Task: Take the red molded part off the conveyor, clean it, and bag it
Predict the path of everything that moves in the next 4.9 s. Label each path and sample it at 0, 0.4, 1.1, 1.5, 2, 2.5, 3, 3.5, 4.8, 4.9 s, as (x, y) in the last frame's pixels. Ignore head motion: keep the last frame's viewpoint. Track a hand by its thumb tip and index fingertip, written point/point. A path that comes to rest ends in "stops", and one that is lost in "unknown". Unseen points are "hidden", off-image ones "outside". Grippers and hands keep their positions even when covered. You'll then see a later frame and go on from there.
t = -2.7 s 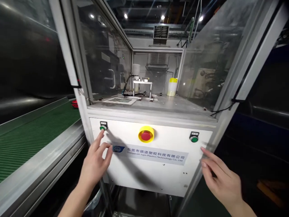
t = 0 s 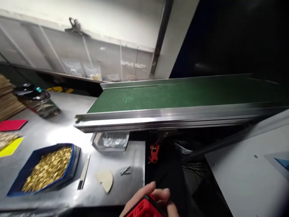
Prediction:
metal nail clipper: (126, 172) (126, 172) (126, 172) (126, 172) (126, 172) (126, 172) (126, 172) (126, 172) outside outside
right hand: (155, 208)/(148, 197) outside outside outside outside outside outside outside outside outside

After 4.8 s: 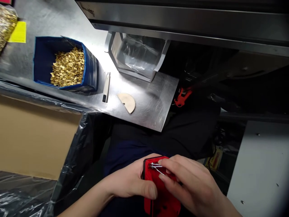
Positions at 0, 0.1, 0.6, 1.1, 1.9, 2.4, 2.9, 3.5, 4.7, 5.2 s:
red and black molded plastic housing: (160, 187) (161, 187) (163, 190) (163, 188) (162, 185) (159, 171) (158, 166) (156, 166) (159, 194) (159, 196)
metal nail clipper: (157, 167) (156, 166) (157, 167) (161, 162) (156, 162) (161, 166) (156, 169) (156, 167) (151, 169) (149, 170)
left hand: (161, 201)/(170, 172) (161, 200)/(170, 173) (164, 195)/(174, 177) (161, 188)/(175, 173) (160, 183)/(173, 179) (161, 194)/(163, 151) (167, 199)/(162, 151) (164, 193)/(161, 150) (161, 204)/(170, 177) (156, 198)/(172, 176)
right hand: (165, 180)/(158, 168) (166, 180)/(159, 169) (169, 178)/(159, 167) (171, 172)/(163, 162) (168, 170)/(157, 163) (167, 173)/(162, 165) (158, 177)/(153, 170) (159, 171)/(155, 168) (161, 180)/(156, 169) (166, 178)/(156, 168)

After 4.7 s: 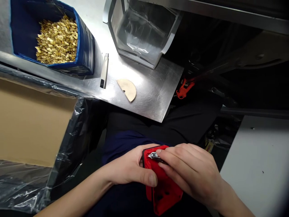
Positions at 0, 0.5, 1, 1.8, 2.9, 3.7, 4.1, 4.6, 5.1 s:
red and black molded plastic housing: (162, 180) (162, 181) (162, 181) (159, 157) (157, 159) (150, 157) (153, 149) (154, 144) (157, 144)
metal nail clipper: (154, 156) (153, 157) (169, 110) (158, 158) (155, 159) (153, 87) stops
left hand: (166, 189)/(172, 164) (161, 184)/(174, 163) (161, 193)/(172, 165) (171, 188)/(162, 143) (170, 182)/(162, 143) (156, 148)/(153, 132) (155, 137)/(151, 130) (151, 122)/(158, 123) (157, 134)/(166, 138)
right hand: (163, 167)/(159, 156) (169, 165)/(158, 156) (172, 116)/(170, 109) (159, 164)/(155, 163) (157, 163)/(155, 170) (152, 91)/(155, 84) (169, 186)/(159, 164) (157, 160)/(152, 162) (157, 148)/(151, 151)

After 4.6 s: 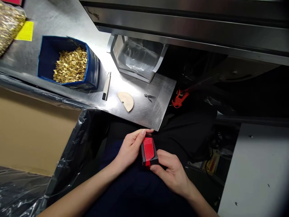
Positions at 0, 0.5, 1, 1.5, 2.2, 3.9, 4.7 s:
red and black molded plastic housing: (149, 151) (151, 151) (151, 151) (153, 154) (153, 146) (145, 145) (121, 152)
cream half-round pad: (126, 101) (126, 101) (126, 101) (126, 101) (126, 101) (126, 101) (137, 131)
left hand: (146, 130)/(153, 131) (151, 142)/(160, 146) (152, 146)/(160, 148) (149, 188)/(147, 127) (149, 134)/(158, 130) (141, 124)/(151, 119) (116, 131)/(130, 133)
right hand: (151, 168)/(147, 170) (151, 156)/(146, 158) (151, 157)/(148, 162) (171, 170)/(154, 184) (155, 140)/(153, 153) (160, 131)/(148, 143) (136, 136)/(135, 132)

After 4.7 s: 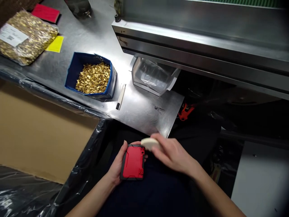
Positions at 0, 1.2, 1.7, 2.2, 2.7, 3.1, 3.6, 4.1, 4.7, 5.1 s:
cream half-round pad: (150, 143) (139, 150) (142, 151) (146, 152) (138, 157) (139, 165) (143, 161) (138, 144) (144, 120) (144, 120)
orange air blow gun: (186, 112) (186, 112) (186, 112) (186, 112) (186, 112) (186, 112) (186, 112) (186, 112) (184, 112) (188, 126)
right hand: (150, 148)/(148, 143) (140, 159)/(141, 154) unknown

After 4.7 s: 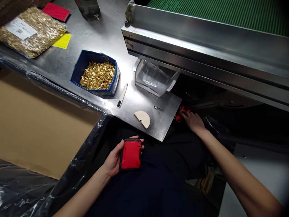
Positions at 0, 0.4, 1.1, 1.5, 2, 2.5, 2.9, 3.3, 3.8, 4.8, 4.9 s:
red and black molded plastic housing: (131, 154) (130, 153) (132, 155) (131, 156) (140, 158) (132, 151) (134, 153) (139, 149) (156, 138) (157, 127) (157, 127)
orange air blow gun: (182, 113) (184, 127) (158, 158) (161, 165) (177, 157) (180, 124) (182, 114) stops
clear plastic bag: hidden hidden hidden hidden hidden hidden hidden hidden (160, 75) (158, 80) (159, 80)
left hand: (124, 139)/(137, 137) (125, 141)/(133, 135) (129, 144)/(136, 138) (133, 157)/(134, 137) (144, 173)/(152, 141) (131, 138)/(136, 133) (133, 140)/(139, 135) (138, 137)/(143, 132) (158, 109)/(156, 107) (157, 75)/(154, 75) unknown
right hand: (187, 118)/(180, 112) (188, 125)/(182, 119) (168, 161)/(170, 158) (172, 167)/(175, 167) (189, 160)/(195, 162) (185, 120)/(180, 117) (181, 117)/(180, 110) (187, 119)/(183, 118) (168, 144)/(155, 148) (169, 141)/(164, 145) (170, 140)/(164, 144)

